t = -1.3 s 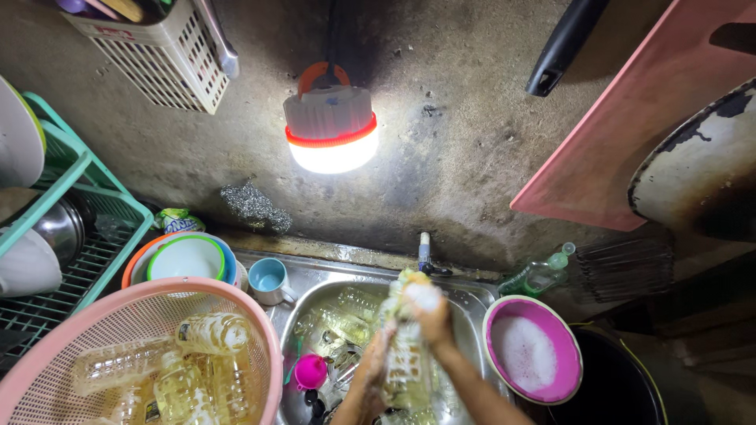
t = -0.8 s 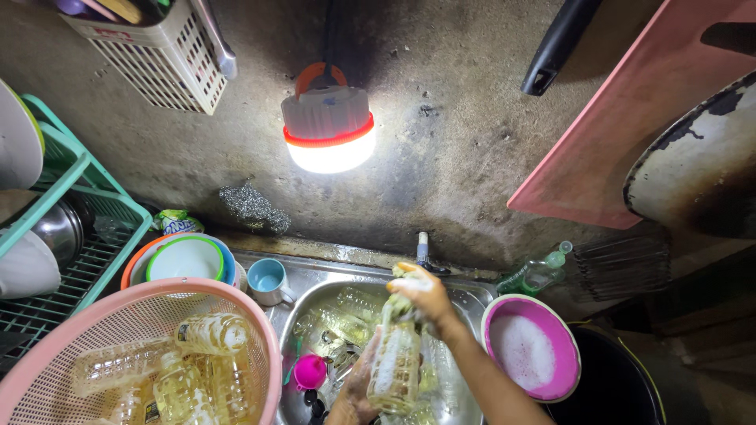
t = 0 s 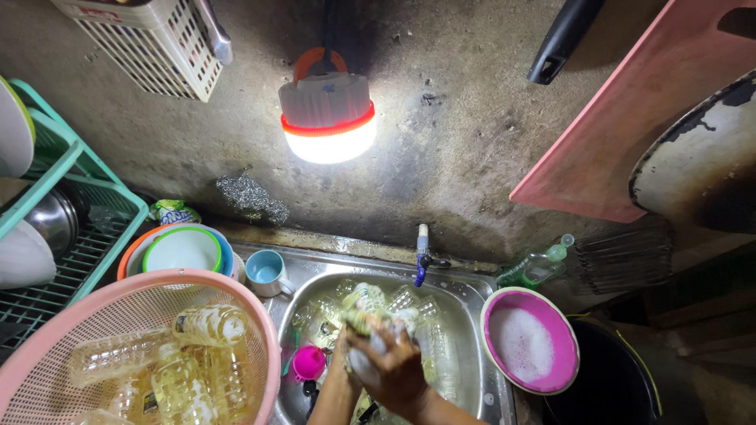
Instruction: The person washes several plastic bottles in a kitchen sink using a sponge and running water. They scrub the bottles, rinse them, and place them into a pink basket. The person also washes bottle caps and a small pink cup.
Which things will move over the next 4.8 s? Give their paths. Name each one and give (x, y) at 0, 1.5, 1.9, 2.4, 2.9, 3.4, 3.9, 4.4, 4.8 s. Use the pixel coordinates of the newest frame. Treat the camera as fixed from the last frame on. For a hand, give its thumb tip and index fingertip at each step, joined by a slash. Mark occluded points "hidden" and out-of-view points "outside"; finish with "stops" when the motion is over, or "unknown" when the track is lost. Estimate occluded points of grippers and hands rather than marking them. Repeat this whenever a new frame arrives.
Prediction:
yellow-green soapy sponge: (369, 331) (380, 328) (380, 318) (399, 316) (446, 350) (450, 341) (396, 279) (405, 294) (409, 285)
clear ribbed plastic bottle: (366, 328) (359, 303) (228, 310) (186, 349) stops
clear plastic bottle with black and yellow label: hidden hidden hidden hidden (418, 365) (411, 365) (402, 344) (402, 359) (403, 335)
left hand: (357, 308)/(375, 311) (361, 315)/(347, 293) (250, 329)/(193, 312) (325, 330)/(309, 315) (408, 349)/(417, 362) (394, 351)/(394, 347) (382, 326)/(408, 334) (382, 334)/(411, 337) (411, 359)/(405, 311)
right hand: (365, 354)/(360, 332) (386, 320)/(384, 299) (378, 314)/(376, 300) (399, 298)/(396, 289) (442, 332)/(439, 329) (442, 326)/(443, 317) (400, 277)/(396, 265) (393, 282)/(393, 264) (404, 277)/(404, 258)

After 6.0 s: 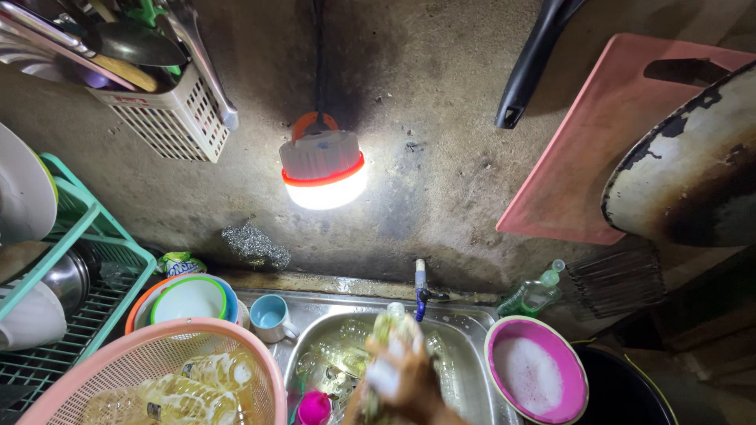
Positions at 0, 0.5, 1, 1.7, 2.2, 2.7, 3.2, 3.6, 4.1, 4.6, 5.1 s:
yellow-green soapy sponge: (387, 354) (393, 333) (409, 326) (371, 363) (397, 333) (389, 347) (382, 383) (395, 365) (404, 375) (441, 387) (404, 372)
clear plastic bottle with black and yellow label: (393, 354) (387, 351) (410, 361) (366, 362) (394, 385) (390, 377) (342, 361) (229, 389) (252, 418) stops
clear ribbed plastic bottle with dark label: hidden hidden hidden hidden hidden hidden hidden outside outside outside (399, 390)
left hand: (389, 356)/(398, 349) (369, 345)/(386, 342) (419, 396)/(385, 336) (354, 353)/(367, 350) (387, 376)/(394, 362) (374, 370)/(362, 359) (340, 355)/(311, 345) (250, 388)/(203, 373) (373, 406)/(369, 388) outside/(373, 420) (383, 367)/(385, 367)
right hand: (383, 349)/(377, 330) (386, 343)/(388, 314) (409, 310)/(408, 297) (364, 388)/(372, 360) (397, 342)/(395, 331) (384, 359)/(383, 339) (381, 399)/(377, 357) (390, 356)/(389, 342) (401, 354)/(391, 349) (442, 362)/(433, 365) (401, 378)/(401, 349)

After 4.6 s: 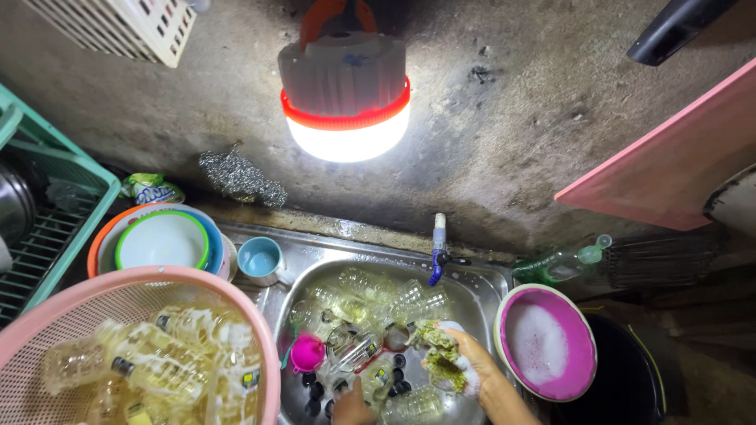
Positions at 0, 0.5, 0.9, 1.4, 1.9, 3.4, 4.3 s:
yellow-green soapy sponge: (441, 357) (410, 356) (408, 323) (422, 313) (435, 321) (412, 312) (418, 323)
clear ribbed plastic bottle with dark label: (373, 384) (397, 363) (391, 352) (411, 382) (415, 382) (387, 346) (175, 340)
left hand: (376, 401)/(360, 365) (381, 332)/(381, 325) (366, 332)/(370, 324) (390, 357)/(417, 357) (413, 385)/(431, 371) (389, 355)/(394, 331) (200, 362)/(141, 347)
right hand: (445, 331)/(434, 331) (405, 360)/(409, 330) (408, 332)/(421, 300) (422, 313)/(414, 289) (437, 319)/(433, 293) (415, 320)/(409, 301) (419, 332)/(415, 304)

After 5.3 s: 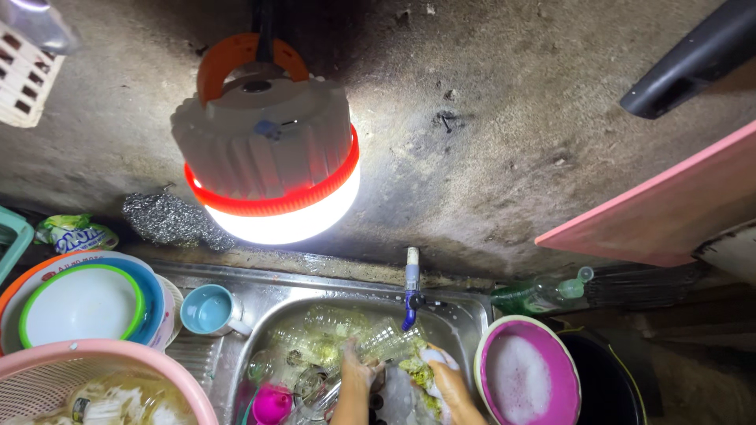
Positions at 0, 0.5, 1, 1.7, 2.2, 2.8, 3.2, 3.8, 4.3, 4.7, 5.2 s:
yellow-green soapy sponge: (425, 378) (373, 394) (384, 383) (409, 346) (403, 394) outside (371, 396) (433, 355) (407, 365) (366, 405) (390, 411)
clear plastic bottle with black label: (384, 348) (382, 363) (379, 371) outside (371, 389) (371, 402) (361, 410) outside outside (329, 391) outside
left hand: (351, 332)/(354, 339) (366, 368)/(373, 354) (352, 363)/(359, 342) outside/(420, 407) (374, 380)/(368, 355) (338, 393)/(364, 385) (344, 391)/(378, 385) outside/(407, 413) outside/(385, 390) (351, 412)/(299, 362) outside
right hand: (428, 359)/(424, 348) (381, 392)/(371, 364) (377, 393)/(385, 362) (420, 348)/(420, 314) (403, 402)/(394, 389) outside (370, 415)/(372, 378) (437, 383)/(418, 330) (394, 367)/(393, 338) outside/(358, 405) (392, 411)/(382, 374)

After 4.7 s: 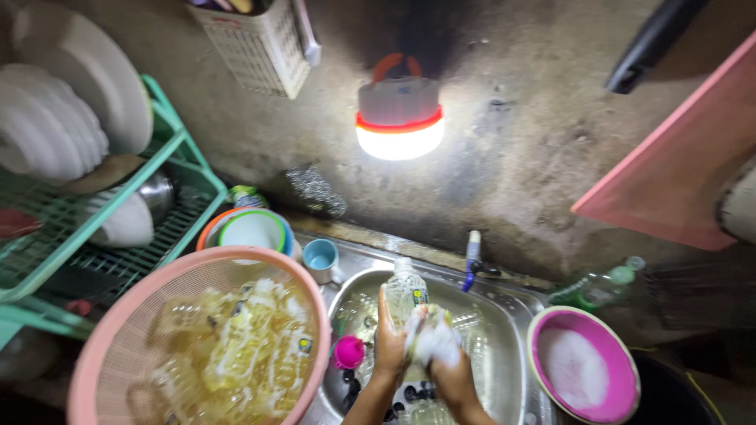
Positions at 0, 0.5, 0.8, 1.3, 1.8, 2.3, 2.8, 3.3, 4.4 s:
yellow-green soapy sponge: (430, 335) (449, 331) (475, 337) (494, 373) (490, 373) (514, 380) (433, 360) (442, 362) (489, 308)
clear plastic bottle with black label: (406, 305) (287, 325) (274, 334) (264, 350) stops
clear ribbed plastic bottle with black label: (425, 414) (425, 414) (425, 414) (425, 414) (445, 405) (464, 396) (440, 394) (446, 354) (496, 356)
left hand: (422, 311)/(388, 284) (297, 339)/(267, 297) (301, 325)/(283, 298) (448, 421)/(452, 399) (430, 399)/(432, 386) (428, 395)/(432, 388) (416, 352)/(432, 362) (415, 333)/(430, 335) (483, 376)/(456, 313)
right hand: (432, 353)/(424, 335) (451, 327)/(446, 306) (481, 329)/(471, 316) (496, 356)/(487, 351) (494, 357)/(486, 355) (508, 367)/(503, 363) (442, 367)/(439, 342) (430, 392)/(425, 359) (484, 298)/(486, 281)

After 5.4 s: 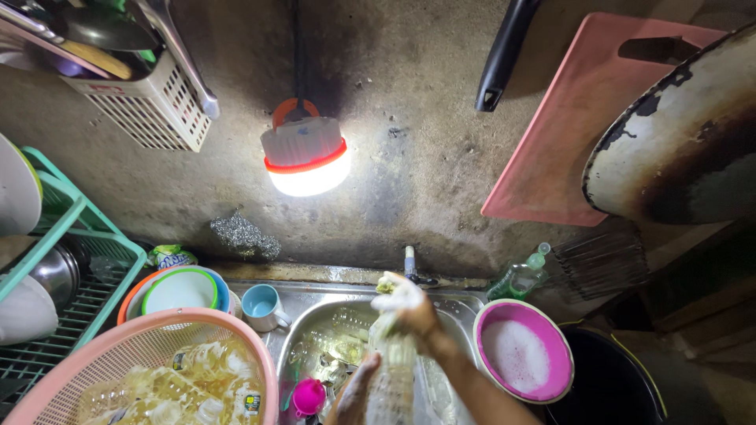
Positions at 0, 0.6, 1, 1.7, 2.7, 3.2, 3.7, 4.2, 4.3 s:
yellow-green soapy sponge: (393, 301) (402, 301) (390, 326) (405, 323) (351, 381) (373, 355) (409, 350) (418, 357) (415, 360)
clear ribbed plastic bottle with black label: (393, 372) (395, 366) (376, 344) (396, 362) (304, 339) (193, 367) (185, 338) stops
left hand: (374, 350)/(394, 350) (381, 370)/(413, 361) (364, 338)/(369, 333) (398, 388)/(391, 346) (308, 349)/(277, 331) (205, 373)/(139, 386) (344, 356)/(342, 347) (334, 400)/(331, 378) (338, 411)/(334, 387)
right hand: (381, 306)/(381, 298) (406, 305)/(394, 283) (389, 343)/(383, 314) (419, 314)/(408, 313) (344, 404)/(344, 370) (384, 334)/(365, 337) (411, 323)/(397, 329) (417, 336)/(405, 344) (416, 336)/(404, 346)

